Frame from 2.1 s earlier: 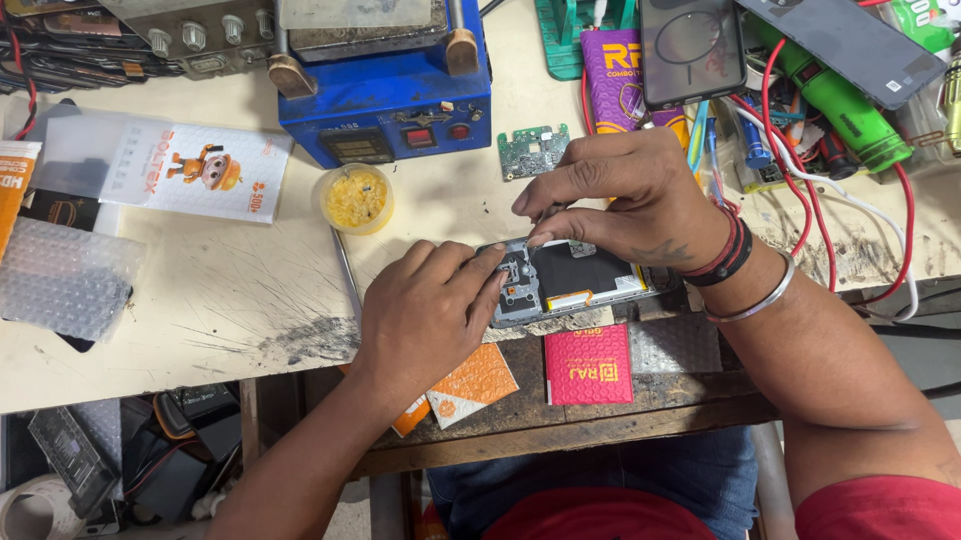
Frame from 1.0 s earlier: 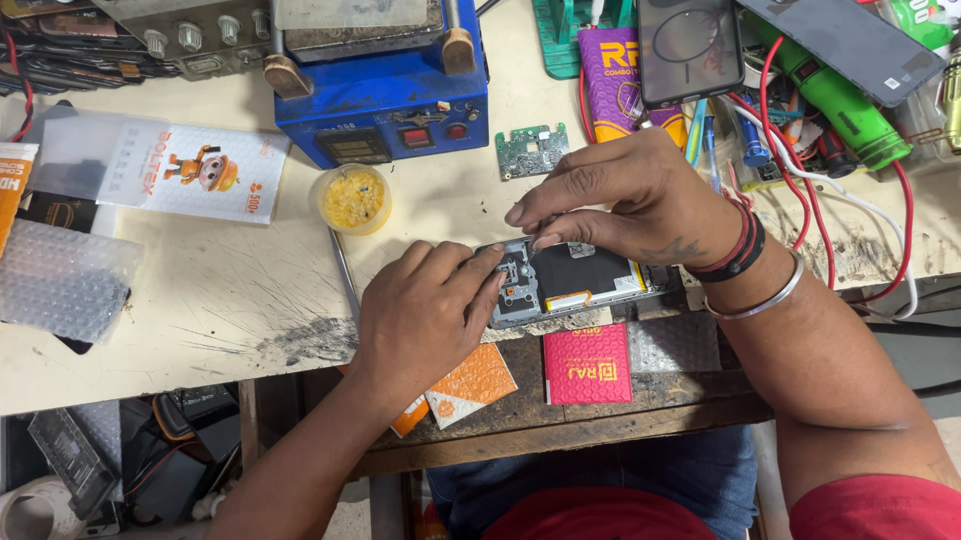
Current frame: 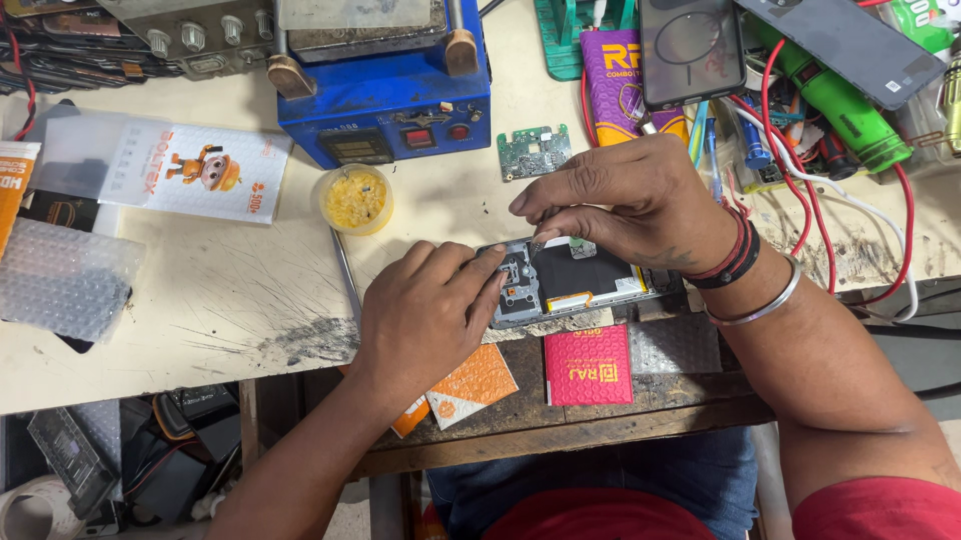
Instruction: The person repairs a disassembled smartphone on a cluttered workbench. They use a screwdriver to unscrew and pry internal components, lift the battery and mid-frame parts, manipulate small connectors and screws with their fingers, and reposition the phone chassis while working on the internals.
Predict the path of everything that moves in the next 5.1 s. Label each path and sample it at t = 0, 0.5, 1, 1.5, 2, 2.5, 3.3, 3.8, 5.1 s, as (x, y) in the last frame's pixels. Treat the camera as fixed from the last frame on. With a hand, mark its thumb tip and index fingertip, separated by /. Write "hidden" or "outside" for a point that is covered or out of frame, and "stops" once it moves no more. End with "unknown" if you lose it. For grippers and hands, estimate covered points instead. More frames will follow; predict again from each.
small metal precision screwdriver: (544, 222) (544, 218) (545, 215) (548, 215) (547, 215) (555, 223) (552, 262) (534, 290) (545, 299)
left hand: (499, 284)/(500, 251) (502, 282)/(503, 250) (501, 282)/(501, 251) (503, 283)/(502, 251) (501, 283)/(499, 251) (502, 284)/(498, 250) (504, 283)/(500, 249) (498, 285)/(492, 248) (502, 295)/(485, 282)
right hand: (542, 233)/(531, 202) (540, 225)/(534, 197) (538, 220)/(533, 188) (540, 216)/(530, 176) (538, 216)/(529, 173) (548, 222)/(540, 182) (548, 267)/(532, 235) (572, 295)/(551, 299) (547, 322)/(503, 298)

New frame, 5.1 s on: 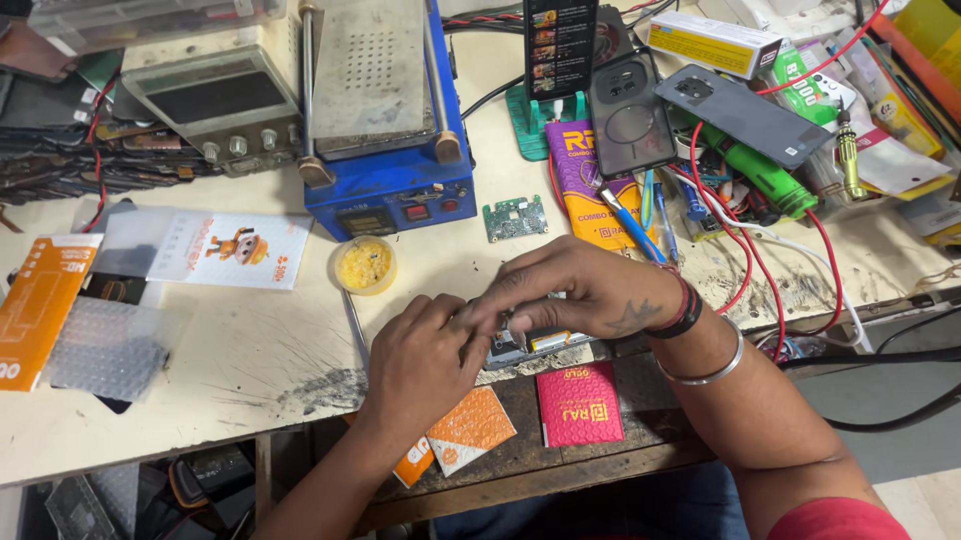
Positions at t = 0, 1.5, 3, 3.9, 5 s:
left hand: (488, 330)/(473, 320) (492, 333)/(489, 305) stops
right hand: (518, 337)/(480, 319) (524, 329)/(502, 307) (525, 340)/(499, 315) (523, 343)/(501, 321) (528, 341)/(507, 321)

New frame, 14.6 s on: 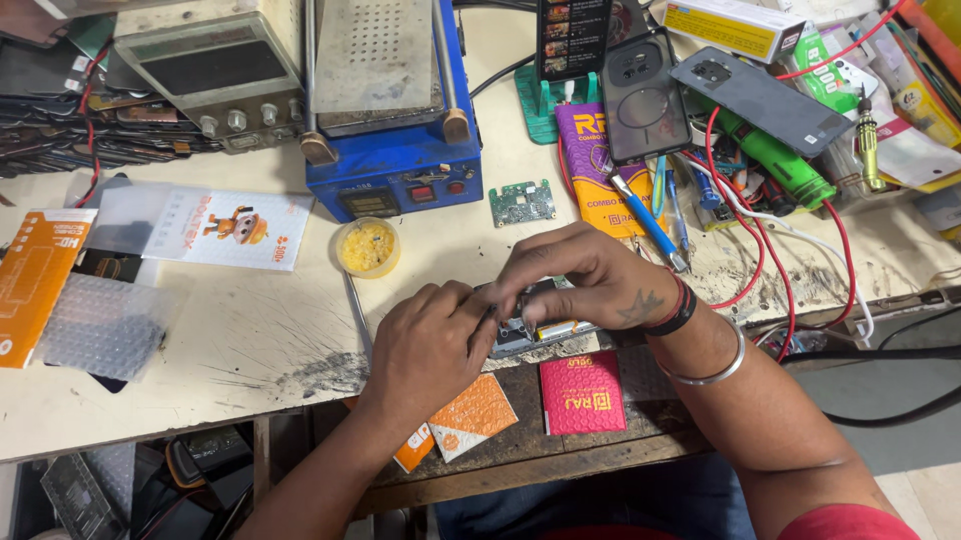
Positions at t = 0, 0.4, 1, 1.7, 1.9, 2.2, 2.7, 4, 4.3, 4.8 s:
small metal precision screwdriver: (527, 306) (528, 307) (522, 310) (529, 284) (525, 287) (529, 283) (528, 279) (597, 212) (566, 249) (531, 275)
left hand: (496, 322)/(489, 299) (495, 321)/(490, 294) (494, 322)/(490, 294) (511, 347)/(508, 319) (509, 344)/(507, 329) (509, 340)/(508, 324) (506, 333)/(504, 320) (516, 298)/(513, 259) (537, 385)/(501, 288) (520, 361)/(487, 285)
right hand: (529, 322)/(507, 304) (530, 315)/(499, 292) (524, 306)/(498, 285) (534, 265)/(527, 246) (533, 270)/(533, 253) (537, 263)/(537, 245) (537, 262)/(540, 245) (601, 187)/(609, 155) (562, 235)/(558, 190) (529, 261)/(530, 234)

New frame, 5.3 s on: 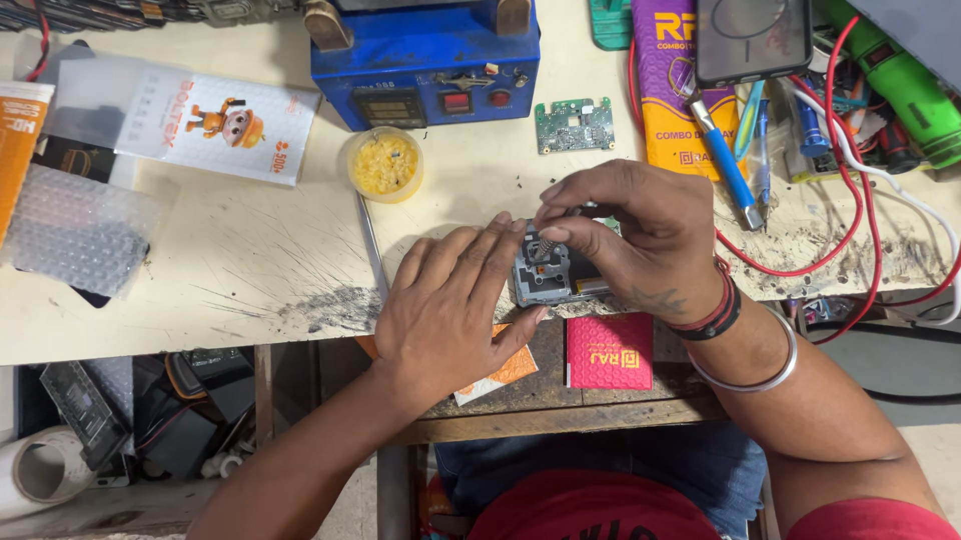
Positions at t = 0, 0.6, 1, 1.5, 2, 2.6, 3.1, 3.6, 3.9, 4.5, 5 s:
small metal precision screwdriver: (548, 235) (526, 256) (510, 245) (523, 238) (527, 246) (527, 252) (546, 253) (538, 265) (544, 257) (548, 281) (549, 267)
left hand: (540, 312)/(510, 224) (531, 315)/(503, 237) (527, 313)/(496, 248) (537, 305)/(504, 240) (539, 310)/(510, 236) (534, 318)/(499, 246) (537, 322)/(508, 244) (538, 324)/(505, 248) (537, 325)/(505, 248) (537, 326)/(509, 250) (537, 328)/(507, 256)
right hand: (549, 232)/(556, 198) (530, 263)/(516, 241) (508, 259)/(481, 250) (522, 256)/(494, 242) (527, 265)/(497, 229) (511, 266)/(488, 233) (534, 260)/(507, 230) (532, 275)/(509, 245) (535, 267)/(505, 233) (538, 294)/(521, 269) (546, 273)/(520, 250)

